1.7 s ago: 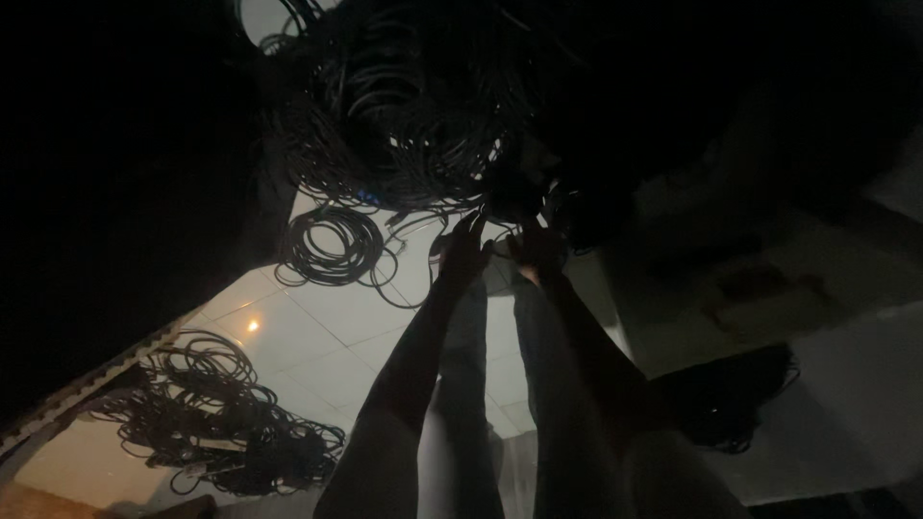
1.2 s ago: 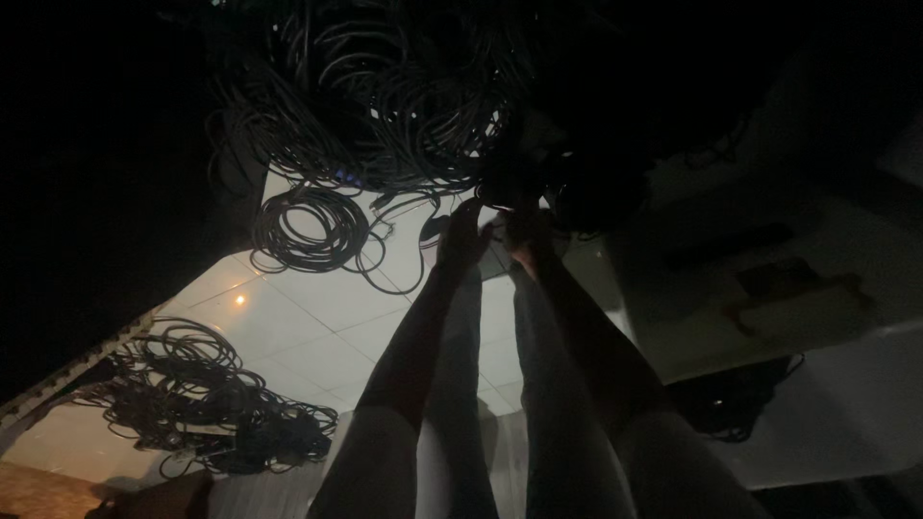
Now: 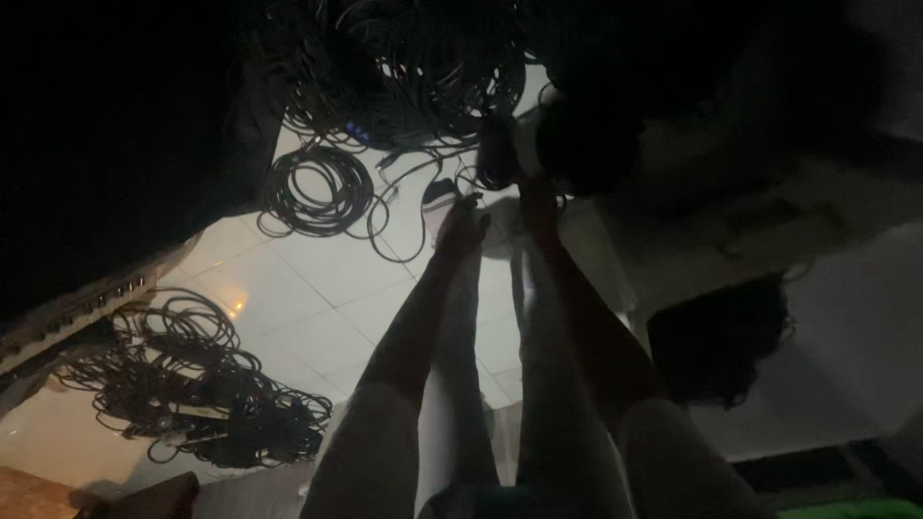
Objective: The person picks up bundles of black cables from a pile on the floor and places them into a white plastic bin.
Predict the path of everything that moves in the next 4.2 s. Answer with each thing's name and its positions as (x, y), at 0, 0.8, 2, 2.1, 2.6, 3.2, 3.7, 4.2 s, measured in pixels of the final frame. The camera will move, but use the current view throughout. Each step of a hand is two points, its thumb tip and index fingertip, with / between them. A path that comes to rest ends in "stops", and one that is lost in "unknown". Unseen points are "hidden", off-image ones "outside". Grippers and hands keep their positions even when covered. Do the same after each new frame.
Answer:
long black cable: (495, 159) (481, 295) (475, 382) (495, 361) (445, 365) (403, 406) (434, 460) (391, 500)
left hand: (487, 218)/(479, 195) (482, 234)/(465, 182) (421, 185)/(443, 235) (401, 173)/(434, 230) (458, 200)/(519, 187) (168, 212)/(268, 247) (526, 246)/(533, 255) (56, 262)/(178, 295)
right hand: (519, 181)/(515, 173) (498, 257)/(477, 268) (545, 203)/(526, 137) (519, 219)/(528, 202) (406, 234)/(386, 222) (492, 236)/(518, 245) (315, 308)/(279, 262) (534, 254)/(547, 272)

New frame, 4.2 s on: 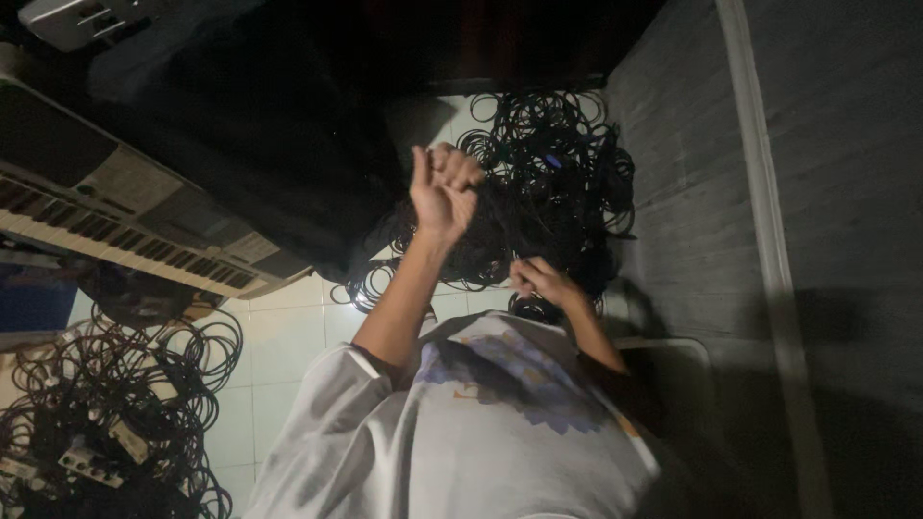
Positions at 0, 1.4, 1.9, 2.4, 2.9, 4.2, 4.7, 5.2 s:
long black cable: (493, 231) (494, 231) (517, 240) (537, 237) (483, 236) (513, 247) (492, 234) (488, 243)
left hand: (412, 145)/(437, 167) (440, 155)/(468, 150) (448, 194)/(511, 203) (523, 266)/(536, 269) (429, 162)/(435, 177) (509, 259)/(528, 252) (414, 177)/(431, 178) (462, 232)/(489, 229)
right hand: (517, 264)/(519, 284) (525, 243)/(521, 266) (528, 221)/(537, 237) (522, 180)/(502, 195) (527, 281)/(521, 293) (490, 196)/(475, 203) (530, 287)/(535, 281) (478, 222)/(468, 227)

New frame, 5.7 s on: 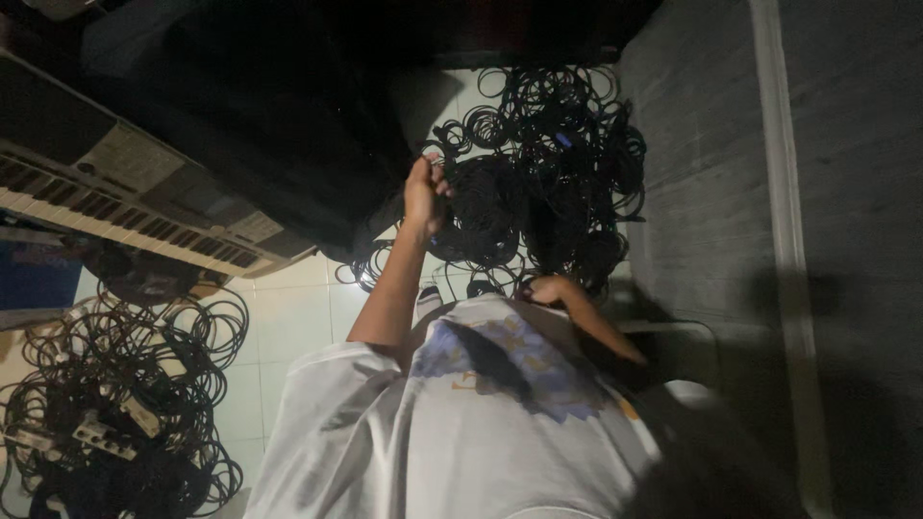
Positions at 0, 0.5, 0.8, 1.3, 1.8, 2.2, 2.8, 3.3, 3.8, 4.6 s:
long black cable: (483, 245) (523, 234) (479, 229) (504, 222) (501, 243) (498, 240) (521, 219) (527, 230) (546, 208) (563, 188)
left hand: (425, 154)/(437, 156) (521, 259)/(531, 266) (460, 191)/(492, 184) (492, 204)/(489, 201) (491, 205)/(498, 212) (488, 205)/(491, 208) (517, 244)/(509, 238) (505, 216)/(511, 230) (538, 245)/(524, 238) (532, 238)/(519, 246)
right hand: (523, 301)/(523, 299) (506, 167)/(486, 177) (496, 244)/(495, 259) (528, 234)/(540, 189) (495, 251)/(493, 269) (490, 245)/(490, 252) (521, 202)/(514, 209) (554, 204)/(513, 220) (541, 192)/(520, 207) (557, 183)/(543, 192)

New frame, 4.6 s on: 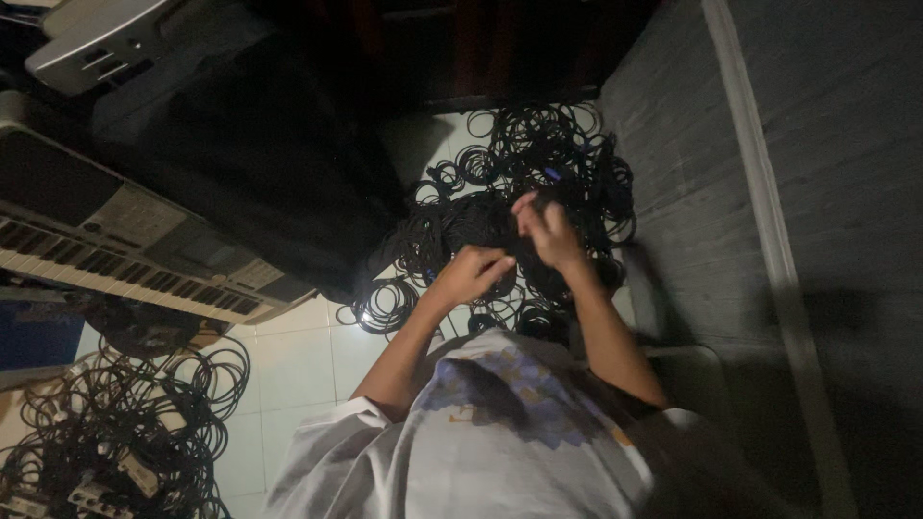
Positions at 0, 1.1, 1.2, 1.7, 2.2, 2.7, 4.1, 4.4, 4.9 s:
long black cable: (537, 212) (507, 285) (506, 294) (536, 225) (510, 296) (529, 237) (508, 305) (514, 297) (571, 225)
left hand: (513, 263)/(503, 273) (506, 267)/(495, 260) (504, 267)/(494, 261) (514, 278)/(501, 282) (506, 264)/(505, 264) (507, 273)/(500, 277) (506, 282)/(501, 274) (502, 273)/(499, 272) (521, 275)/(513, 280)
right hand: (530, 208)/(520, 217) (523, 257)/(492, 295) (523, 266)/(492, 306) (515, 232)/(515, 238) (537, 270)/(498, 314) (508, 237)/(522, 255) (510, 270)/(491, 309) (528, 266)/(504, 308) (573, 209)/(545, 218)

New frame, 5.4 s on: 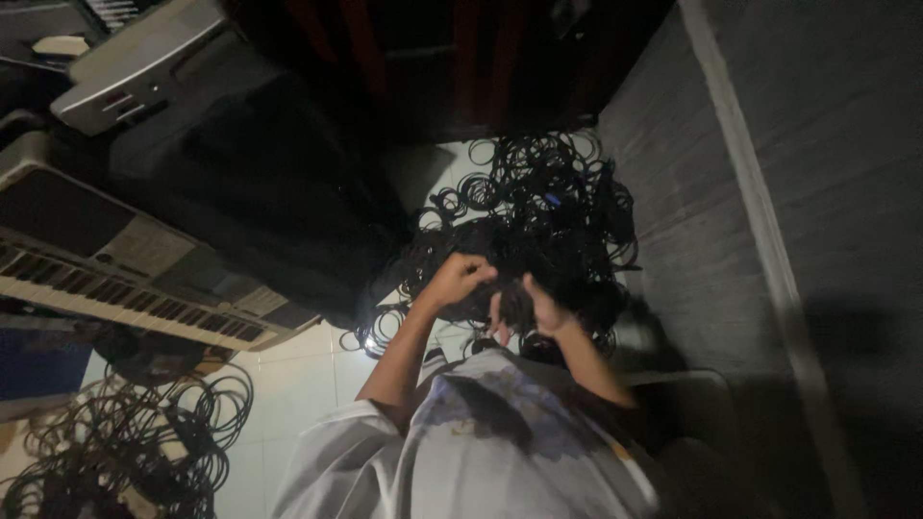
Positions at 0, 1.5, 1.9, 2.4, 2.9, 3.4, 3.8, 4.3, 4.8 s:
long black cable: (516, 307) (559, 220) (495, 315) (528, 244) (502, 322) (565, 233) (530, 247) (509, 304) (523, 235)
left hand: (497, 273)/(490, 279) (507, 296)/(505, 297) (489, 274)/(482, 275) (503, 280)/(500, 291) (500, 302)/(491, 293) (491, 269)/(486, 289) (491, 297)/(478, 303) (494, 266)/(490, 276) (499, 284)/(483, 289)
right hand: (533, 275)/(498, 322) (528, 215)/(530, 217) (513, 282)/(479, 330) (507, 244)/(501, 244) (505, 289)/(485, 336) (594, 213)/(549, 219) (507, 252)/(510, 253) (535, 278)/(499, 324) (502, 242)/(507, 244)

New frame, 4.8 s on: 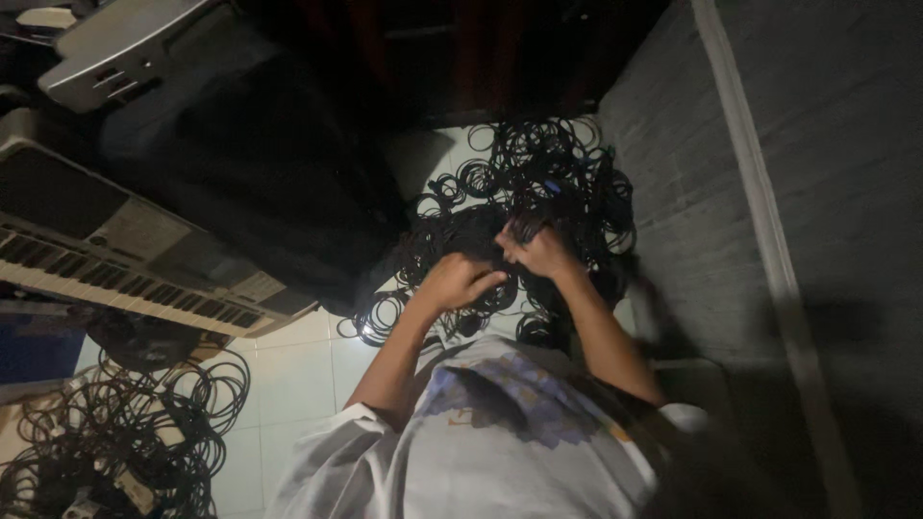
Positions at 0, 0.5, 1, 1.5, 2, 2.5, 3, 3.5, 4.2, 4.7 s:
long black cable: (526, 231) (512, 290) (549, 232) (515, 300) (547, 237) (509, 298) (568, 226) (542, 243) (555, 247) (518, 301)
left hand: (501, 279)/(484, 283) (483, 244)/(473, 260) (504, 284)/(496, 288) (487, 262)/(487, 269) (507, 282)/(504, 297) (505, 284)/(493, 273) (499, 270)/(493, 282) (496, 291)/(482, 285) (505, 269)/(504, 282) (510, 299)/(497, 285)
right hand: (504, 237)/(510, 239) (537, 268)/(507, 313) (510, 238)/(519, 233) (518, 274)/(497, 317) (582, 204)/(545, 206) (504, 265)/(491, 304) (607, 214)/(544, 224) (513, 254)/(518, 260) (602, 225)/(547, 226) (508, 270)/(499, 300)

